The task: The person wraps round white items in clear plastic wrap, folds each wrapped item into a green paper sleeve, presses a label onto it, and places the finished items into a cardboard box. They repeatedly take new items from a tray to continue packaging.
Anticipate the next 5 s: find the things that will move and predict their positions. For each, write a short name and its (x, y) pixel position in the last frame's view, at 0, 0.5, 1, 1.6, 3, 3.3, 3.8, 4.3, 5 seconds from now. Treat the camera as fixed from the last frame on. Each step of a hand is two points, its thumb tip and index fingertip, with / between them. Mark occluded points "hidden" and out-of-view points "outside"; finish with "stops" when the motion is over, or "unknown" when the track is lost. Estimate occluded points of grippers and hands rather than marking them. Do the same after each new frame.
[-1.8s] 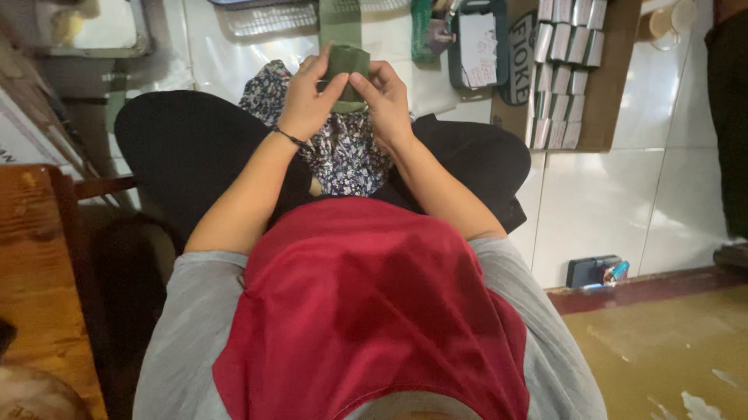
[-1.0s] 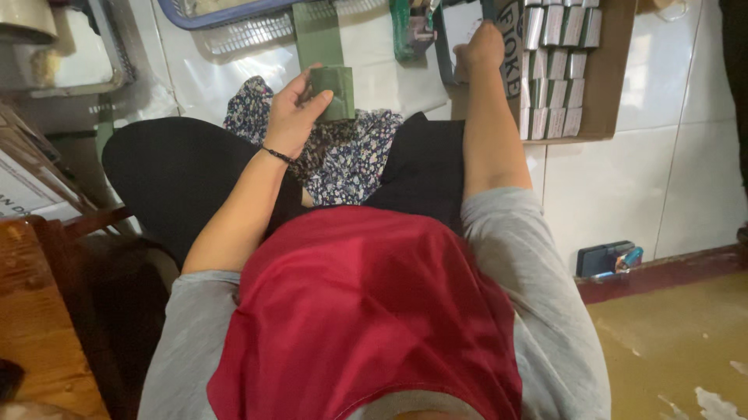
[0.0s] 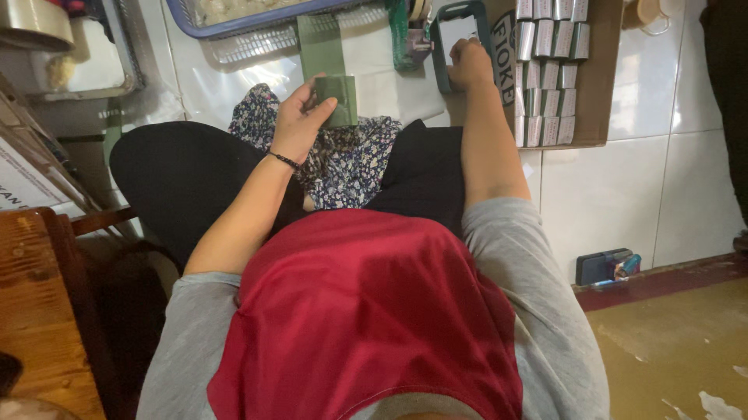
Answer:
folded green leaf packet: (334, 98) (330, 100) (317, 82) (312, 81) (302, 91) (314, 93) (315, 82) (312, 101) (331, 104)
white label with red print: hidden (458, 43) (438, 33) (338, 85) (310, 91) (321, 87) hidden hidden hidden
left hand: (332, 102)/(327, 76) (328, 105)/(322, 79) (316, 91)/(296, 56) (316, 95)/(285, 51) (316, 107)/(314, 74) (300, 102)/(316, 72) (314, 104)/(301, 67) (311, 101)/(311, 73) (333, 102)/(323, 92)
right hand: (446, 63)/(450, 50) (452, 60)/(458, 50) (441, 19)/(438, 21) (338, 82)/(342, 71) (320, 113)/(321, 97) (315, 115)/(325, 90) (336, 93)/(343, 55) (332, 106)/(326, 91) (377, 53)/(368, 39)

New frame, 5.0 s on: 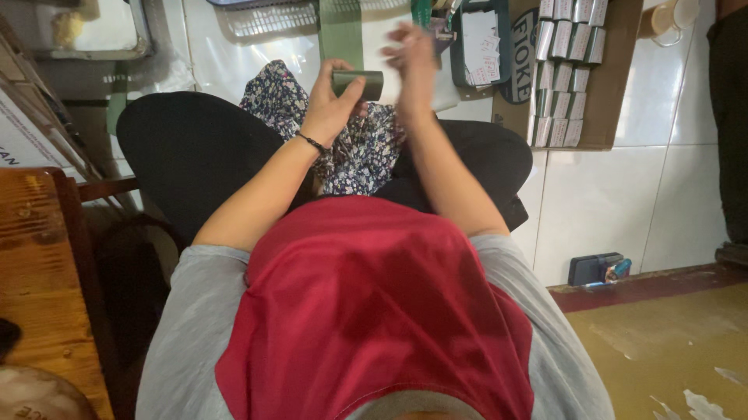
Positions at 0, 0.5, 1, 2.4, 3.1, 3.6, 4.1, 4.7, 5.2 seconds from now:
folded green leaf packet: (358, 84) (353, 86) (348, 85) (359, 104) (377, 124) (542, 71) (550, 47) hidden hidden
white label with red print: hidden hidden hidden (361, 97) (375, 126) (542, 69) (548, 46) hidden hidden
clear plastic wrap sheet: hidden hidden hidden hidden hidden (413, 87) (413, 87) (413, 87) outside
left hand: (361, 81)/(351, 71) (357, 81)/(347, 73) (351, 82)/(341, 73) (355, 117)/(360, 96) (368, 143)/(385, 82) (361, 163)/(389, 125) (363, 168)/(392, 133) (365, 172)/(392, 128) (386, 145)/(389, 105)
right hand: (413, 33)/(402, 19) (440, 4)/(437, 10) (436, 37)/(435, 41) (369, 116)/(364, 88) (386, 144)/(396, 129) (536, 80)/(543, 84) (539, 51)/(550, 39) (425, 85)/(427, 82) outside

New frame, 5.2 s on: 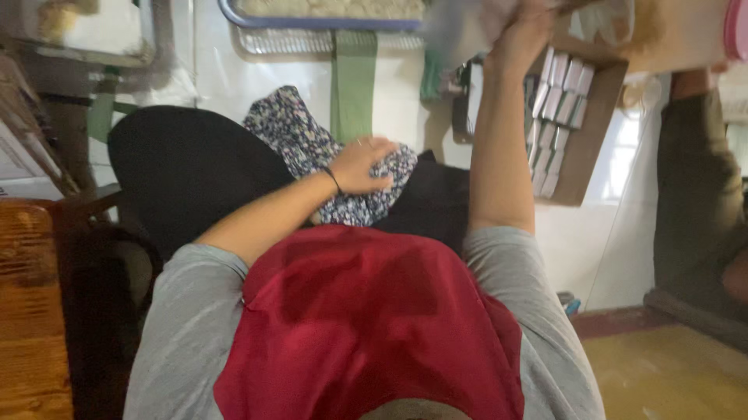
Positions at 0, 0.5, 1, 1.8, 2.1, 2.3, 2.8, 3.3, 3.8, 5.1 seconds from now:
clear plastic wrap sheet: (462, 29) outside outside (364, 75) (357, 84) (345, 84) (361, 111) (349, 131) (374, 122) (392, 117)
round white dough ball: hidden hidden hidden (363, 84) (361, 110) (352, 123) (363, 149) (349, 159) (366, 141) (402, 126)
left hand: (390, 183)/(398, 145) (381, 197)/(402, 154) (378, 198)/(398, 152) (327, 90)/(361, 80) (341, 102)/(361, 90) (343, 101)/(356, 94) (371, 134)/(379, 133) (357, 135)/(371, 129) (361, 157)/(369, 124) (354, 70)/(337, 68)
right hand: outside outside outside (371, 105)/(368, 61) (364, 122)/(373, 94) (363, 158)/(357, 133) (371, 135)/(378, 129) (369, 170)/(366, 154) (372, 155)/(384, 132) (405, 129)/(402, 117)

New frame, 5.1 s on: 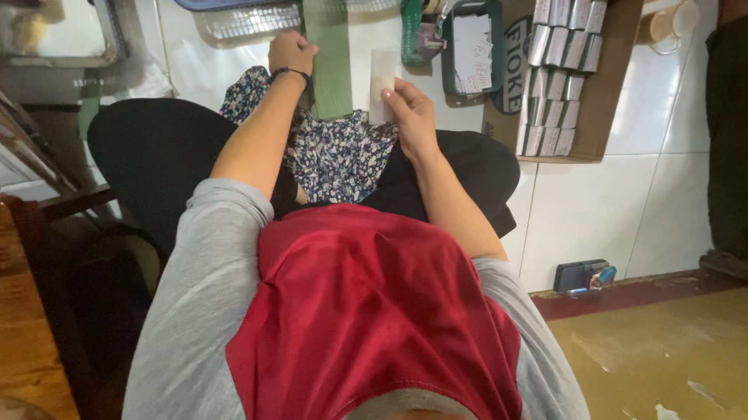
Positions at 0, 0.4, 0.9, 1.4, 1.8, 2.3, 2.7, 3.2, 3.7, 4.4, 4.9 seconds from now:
clear plastic wrap sheet: (383, 86) (381, 87) (338, 74) (315, 83) hidden hidden hidden hidden hidden hidden hidden
round white dough ball: (383, 90) (381, 89) (338, 77) (315, 86) hidden hidden hidden hidden hidden hidden hidden
green leaf wrapper strip: (330, 56) (326, 55) (331, 64) (317, 82) (337, 85) (329, 84) (328, 97) (337, 78) (357, 74) (359, 60) (327, 58)
left hand: (328, 39)/(311, 39) (318, 29)/(315, 32) (326, 51)/(325, 32) (324, 70)/(328, 60) (338, 77)/(344, 76) (325, 76)/(334, 76) (320, 78)/(326, 85) (344, 96)/(334, 70) (287, 37)/(258, 13) (290, 32)/(285, 28) (306, 72)/(303, 59)
right hand: (386, 93)/(383, 81) (384, 93)/(381, 80) (340, 80)/(343, 67) (348, 119)/(321, 100) (344, 98)/(355, 102) (339, 95)/(357, 70) (329, 117)/(331, 92) (353, 94)/(357, 69) (371, 77)/(365, 68) (368, 59)/(364, 52) (335, 62)/(336, 46)

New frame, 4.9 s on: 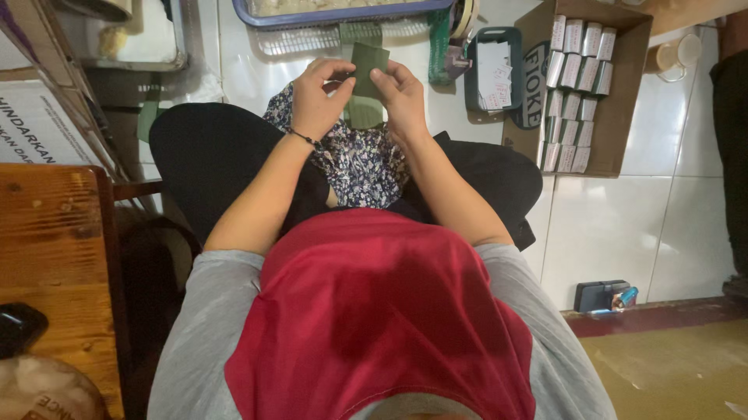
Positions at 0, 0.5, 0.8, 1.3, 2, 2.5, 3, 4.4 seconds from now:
green leaf wrapper strip: (368, 70) (360, 71) (360, 71) (359, 76) (347, 94) (344, 96) (342, 94) (356, 64)
white label with red print: hidden hidden hidden hidden hidden hidden (494, 59) (371, 73)
left hand: (351, 80)/(350, 68) (358, 79)/(344, 51) (354, 77)/(346, 47) (356, 81)/(345, 52) (349, 97)/(341, 69) (346, 99)/(339, 74) (346, 98)/(337, 72) (361, 78)/(336, 35)
right hand: (376, 74)/(376, 62) (368, 76)/(370, 62) (366, 78)/(369, 64) (368, 84)/(368, 73) (482, 84)/(489, 71) (479, 82)/(487, 70) (476, 80)/(487, 71) (382, 83)/(382, 72)

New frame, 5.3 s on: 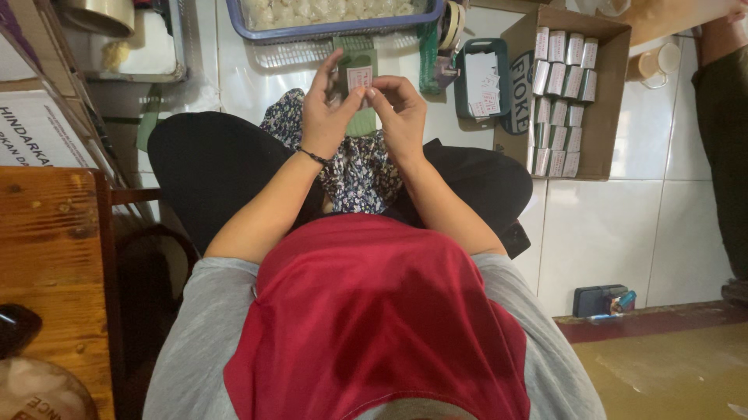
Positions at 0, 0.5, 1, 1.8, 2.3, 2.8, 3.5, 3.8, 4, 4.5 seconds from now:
green leaf wrapper strip: (354, 75) (350, 86) (361, 80) (357, 84) (359, 99) (365, 111) (359, 112) (357, 111) (354, 111) (352, 105)
left hand: (358, 92)/(342, 56) (362, 103)/(357, 71) (348, 96)/(347, 65) (357, 100)/(353, 64) (358, 94)/(350, 84) (378, 110)/(366, 96) (364, 112)/(353, 102) (362, 111)/(351, 99) (360, 110)/(349, 100) (355, 109)/(343, 95)
right hand: (370, 94)/(373, 86) (367, 99)/(370, 89) (368, 104)/(375, 77) (375, 91)/(378, 73) (383, 95)/(387, 73) (387, 86)/(380, 70) (444, 49)/(442, 53) (445, 68)/(443, 68) (443, 77)/(441, 78) (387, 109)/(386, 110)

